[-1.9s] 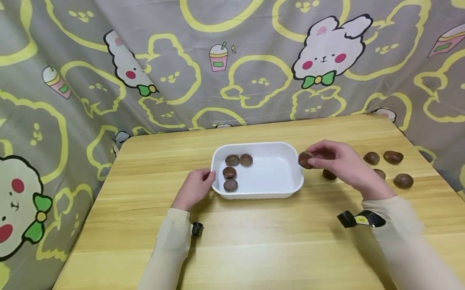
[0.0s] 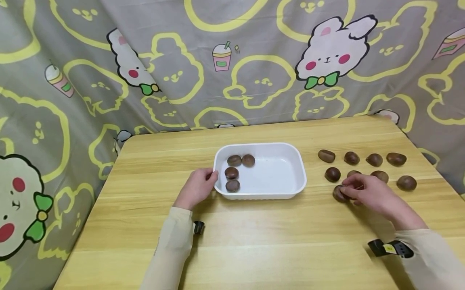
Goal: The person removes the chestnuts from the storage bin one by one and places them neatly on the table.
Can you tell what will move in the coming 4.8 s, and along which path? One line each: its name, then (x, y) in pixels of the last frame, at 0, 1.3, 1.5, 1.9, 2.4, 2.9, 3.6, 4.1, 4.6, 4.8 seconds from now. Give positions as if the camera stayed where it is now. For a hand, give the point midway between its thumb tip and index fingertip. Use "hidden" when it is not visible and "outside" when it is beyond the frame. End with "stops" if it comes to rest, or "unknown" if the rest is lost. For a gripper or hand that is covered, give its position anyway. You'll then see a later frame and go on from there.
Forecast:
brown chestnut: (248, 160) (248, 160) (248, 160) (248, 160) (248, 161) (248, 163) (250, 165) (253, 161) (263, 161) (269, 163)
right hand: (343, 188) (278, 158) (265, 158) (254, 160) (248, 161) (246, 162) (248, 164) (253, 159) (263, 158) (269, 160)

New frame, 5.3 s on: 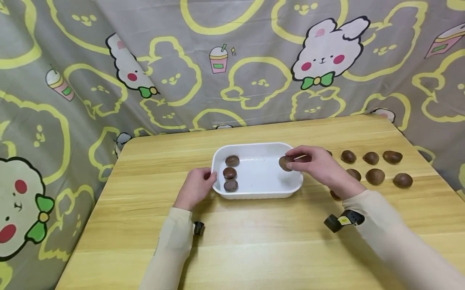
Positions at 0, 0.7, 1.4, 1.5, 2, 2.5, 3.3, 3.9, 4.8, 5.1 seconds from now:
brown chestnut: (286, 163) (326, 169) (351, 182) (354, 185) (362, 196) (361, 195) (366, 195) stops
right hand: (287, 161) (329, 165) (358, 179) (361, 182) (366, 192) (364, 193) (359, 175) (291, 169) (230, 182) (226, 182)

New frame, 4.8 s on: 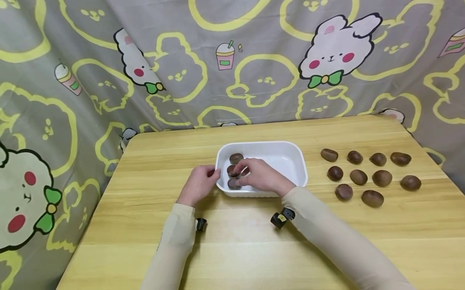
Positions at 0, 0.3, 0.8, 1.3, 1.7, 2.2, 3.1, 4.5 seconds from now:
brown chestnut: (234, 184) (234, 184) (233, 185) (234, 185) (242, 178) (255, 176) (281, 166) (331, 160)
right hand: (234, 180) (231, 180) (232, 184) (234, 186) (240, 179) (254, 176) (281, 166) (332, 157)

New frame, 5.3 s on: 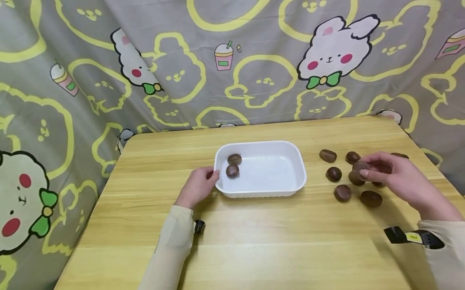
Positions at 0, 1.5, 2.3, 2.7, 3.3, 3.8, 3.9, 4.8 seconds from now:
brown chestnut: (361, 170) (396, 201) stops
right hand: (363, 167) (403, 197) (402, 196) (413, 188) (351, 157) (290, 165) (282, 166) (235, 167)

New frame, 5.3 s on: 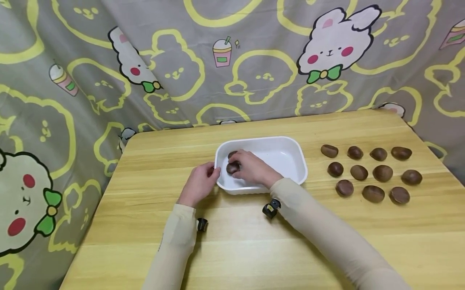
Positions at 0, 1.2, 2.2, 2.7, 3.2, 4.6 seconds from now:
brown chestnut: (232, 168) (232, 174) (254, 164) (277, 158) (291, 156) (335, 152)
right hand: (231, 169) (232, 174) (256, 163) (280, 155) (293, 153) (338, 149)

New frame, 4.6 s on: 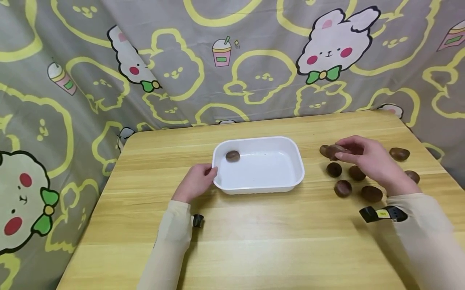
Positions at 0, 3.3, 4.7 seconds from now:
brown chestnut: (333, 152) (425, 198) (425, 198)
right hand: (337, 149) (433, 160) (249, 153)

